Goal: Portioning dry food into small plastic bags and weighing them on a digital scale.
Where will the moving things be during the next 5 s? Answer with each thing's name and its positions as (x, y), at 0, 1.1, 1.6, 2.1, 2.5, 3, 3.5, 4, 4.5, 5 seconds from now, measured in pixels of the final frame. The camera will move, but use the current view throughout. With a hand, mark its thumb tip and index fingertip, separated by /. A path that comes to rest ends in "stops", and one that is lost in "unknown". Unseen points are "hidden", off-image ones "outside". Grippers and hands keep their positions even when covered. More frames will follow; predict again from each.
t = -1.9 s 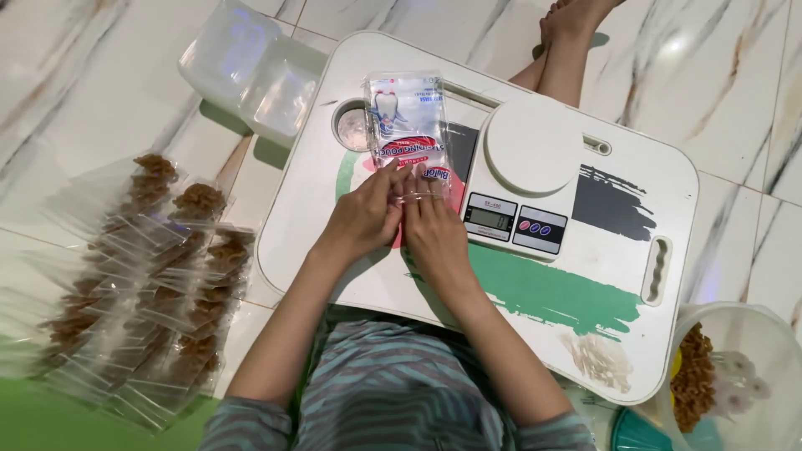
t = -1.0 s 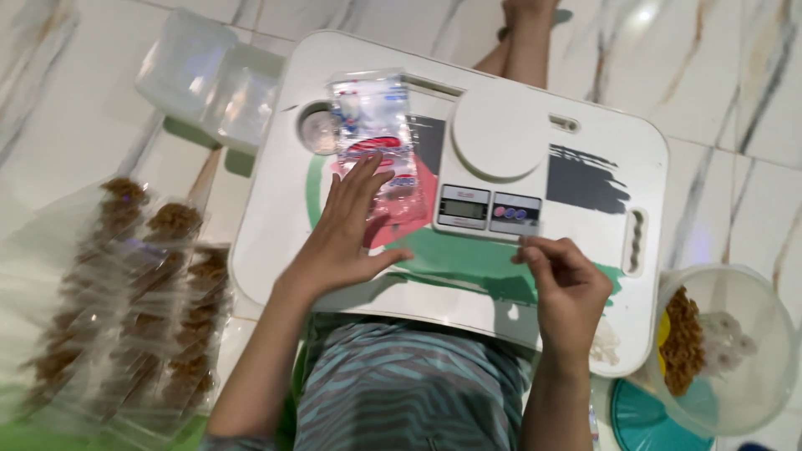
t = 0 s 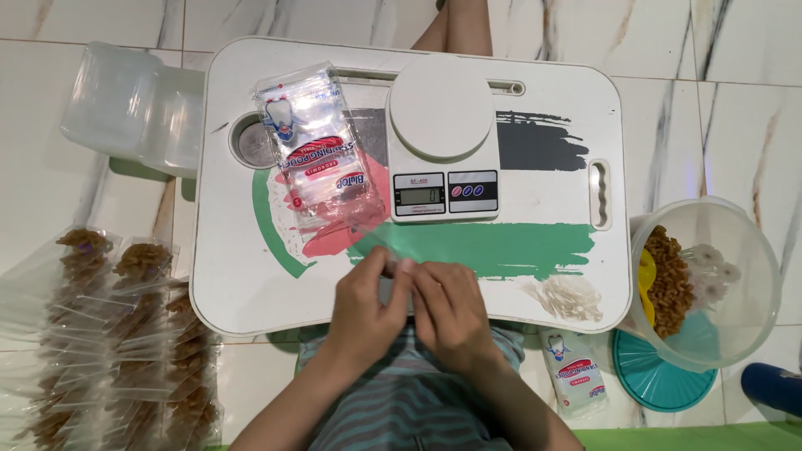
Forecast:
clear plastic zip pouch: (383, 251) (394, 246) (414, 251) (431, 257) (431, 258) (413, 251) (440, 246) (413, 248) (435, 260) (435, 264)
left hand: (410, 264)/(399, 277) (432, 286)/(418, 281) (435, 297)/(416, 293) (440, 319)/(435, 317) (433, 316)/(435, 315) (440, 286)/(430, 299) (445, 278)/(438, 294) (450, 286)/(441, 291) (393, 219)/(392, 205) (384, 224)/(381, 209)
right hand: (412, 277)/(412, 271) (447, 284)/(441, 296) (434, 298)/(438, 311) (431, 340)/(444, 333) (438, 328)/(447, 334) (441, 287)/(447, 306) (486, 263)/(483, 289) (449, 275)/(426, 247) (448, 290)/(453, 243) (451, 300)/(452, 247)

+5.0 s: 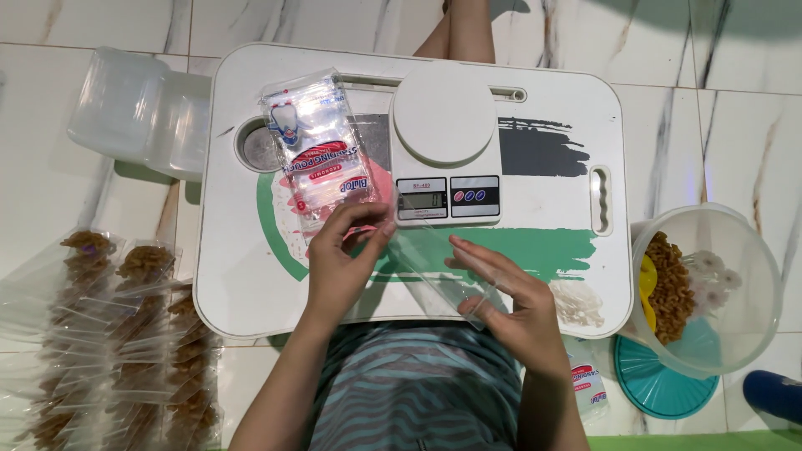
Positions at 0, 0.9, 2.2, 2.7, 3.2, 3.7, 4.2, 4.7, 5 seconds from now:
clear plastic zip pouch: (439, 266) (456, 271) (447, 260) stops
left hand: (389, 225)/(386, 210) (388, 258)/(394, 249) (386, 228)/(381, 225) (383, 244)/(381, 240) (378, 236)/(390, 243) (379, 252)/(385, 244) (371, 232)/(372, 216) (373, 241)/(380, 236) (372, 241)/(380, 229)
right hand: (455, 301)/(456, 249) (495, 305)/(476, 250) (472, 301)/(466, 243) (483, 287)/(468, 249) (492, 270)/(476, 251) (469, 300)/(469, 261) (466, 295)/(469, 253) (464, 295)/(466, 251) (469, 301)/(471, 255)

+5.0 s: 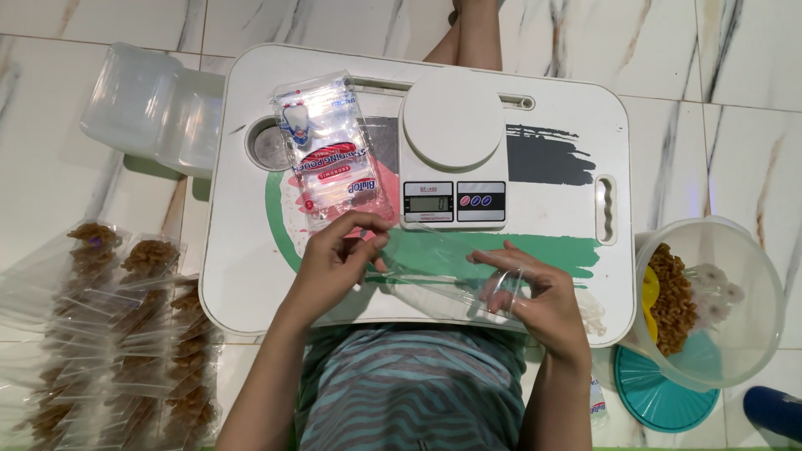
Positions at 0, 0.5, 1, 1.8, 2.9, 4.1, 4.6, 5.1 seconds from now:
clear plastic zip pouch: (451, 267) (448, 263) (449, 260) (455, 260) (460, 252) (457, 276) (436, 272) (427, 271)
yellow plastic scoop: (649, 291) (649, 291) (649, 291) (649, 291) (649, 291) (649, 291) (652, 294) (702, 298)
left hand: (382, 241)/(390, 229) (386, 222)/(387, 210) (389, 223)/(389, 222) (391, 242)/(393, 237) (400, 244)/(396, 237) (465, 309)/(460, 232) (448, 299)/(439, 232) (440, 297)/(428, 234)
right hand: (476, 303)/(479, 257) (474, 297)/(479, 247) (469, 295)/(476, 246) (479, 287)/(486, 243) (495, 285)/(494, 241) (693, 283)/(681, 301) (639, 309)/(646, 318) (691, 323)/(696, 320)

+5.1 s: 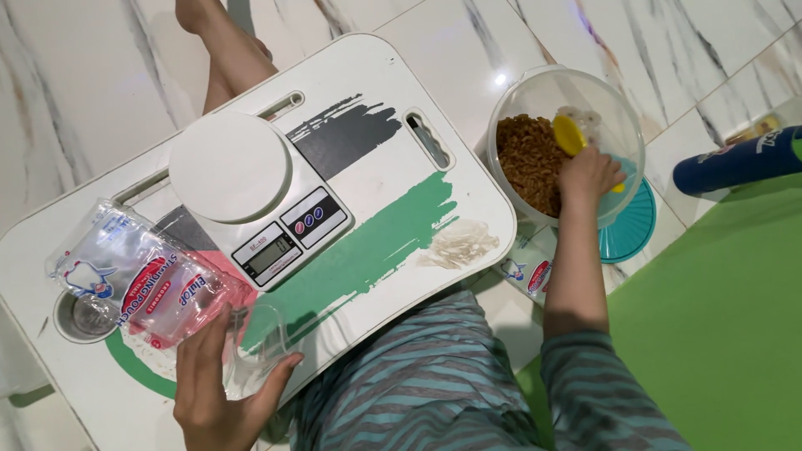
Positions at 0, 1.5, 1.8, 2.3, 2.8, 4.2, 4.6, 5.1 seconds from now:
clear plastic zip pouch: (258, 341) (267, 335) (292, 304) (304, 282) (266, 303) (288, 303) (299, 281) (276, 297)
yellow plastic scoop: (573, 139) (537, 138) (474, 148) (345, 231) (574, 109) (541, 131) (391, 179) (431, 156)
left hand: (297, 347)/(226, 315) (304, 339)/(232, 288) (334, 304)/(264, 258) (341, 277)/(265, 243) (318, 307)/(221, 270) (332, 310)/(238, 262) (341, 284)/(257, 250) (322, 302)/(230, 255)
right hand: (578, 165)/(582, 159) (575, 158)/(568, 171) (522, 155)/(520, 164) (377, 234)/(407, 239) (598, 138)/(602, 135) (581, 148)/(572, 142) (450, 178)/(431, 164) (485, 166)/(484, 151)

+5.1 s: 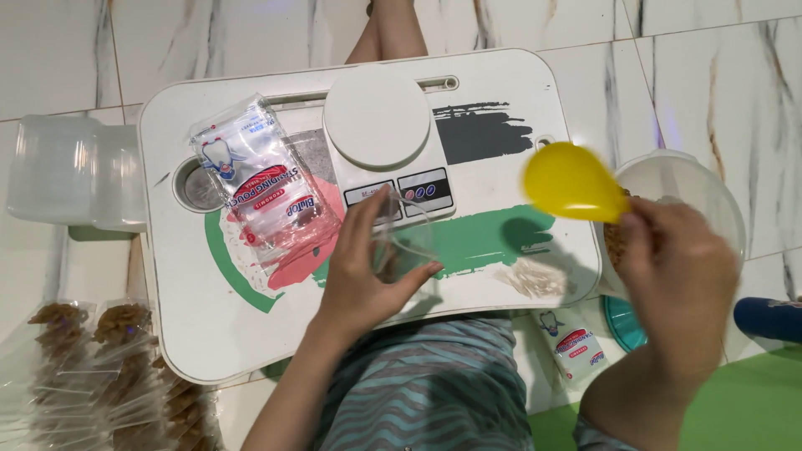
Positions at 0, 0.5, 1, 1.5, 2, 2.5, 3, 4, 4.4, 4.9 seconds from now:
clear plastic zip pouch: (403, 244) (380, 259) (393, 262) (386, 262) (425, 247) (407, 247) (380, 250) (380, 112) stops
yellow plastic scoop: (576, 185) (659, 230) (626, 234) (655, 229) (567, 186) (622, 176) (627, 244) (620, 243) stops
left hand: (437, 268)/(387, 190) (376, 285)/(354, 187) (391, 297)/(363, 199) (406, 299)/(369, 206) (456, 271)/(413, 200) (447, 269)/(381, 200) (363, 237)/(354, 225) (388, 112)/(343, 58) (377, 119)/(322, 55) (378, 119)/(339, 64)
right hand: (632, 214)/(633, 202) (673, 258)/(692, 253) (655, 264)/(654, 262) (680, 260)/(670, 258) (632, 226)/(619, 201) (680, 224)/(681, 200) (660, 244)/(669, 263) (590, 178)/(587, 174) (595, 178)/(593, 175) (631, 186)/(628, 184)

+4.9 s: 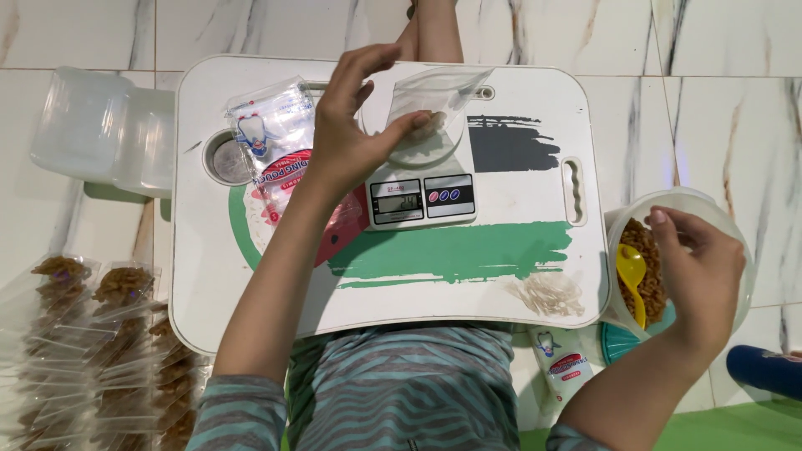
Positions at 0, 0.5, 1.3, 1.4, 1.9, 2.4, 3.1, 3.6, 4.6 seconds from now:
clear plastic zip pouch: (432, 106) (447, 198) (448, 293) (447, 292) (446, 276) (434, 278) (266, 317) outside (69, 323)
left hand: (428, 114)/(400, 55) (449, 175)/(450, 176) (446, 270)/(445, 273) (444, 271)/(445, 273) (431, 263)/(432, 265) (414, 265)/(413, 267) (287, 304)/(276, 301) outside (137, 271)/(108, 283)
right hand: (659, 215)/(655, 213) (553, 221)/(576, 171) (460, 266)/(454, 277) (456, 266)/(452, 277) (475, 254)/(461, 264) (474, 254)/(456, 267) (427, 287)/(419, 282) (462, 262)/(462, 261) (473, 249)/(471, 249)

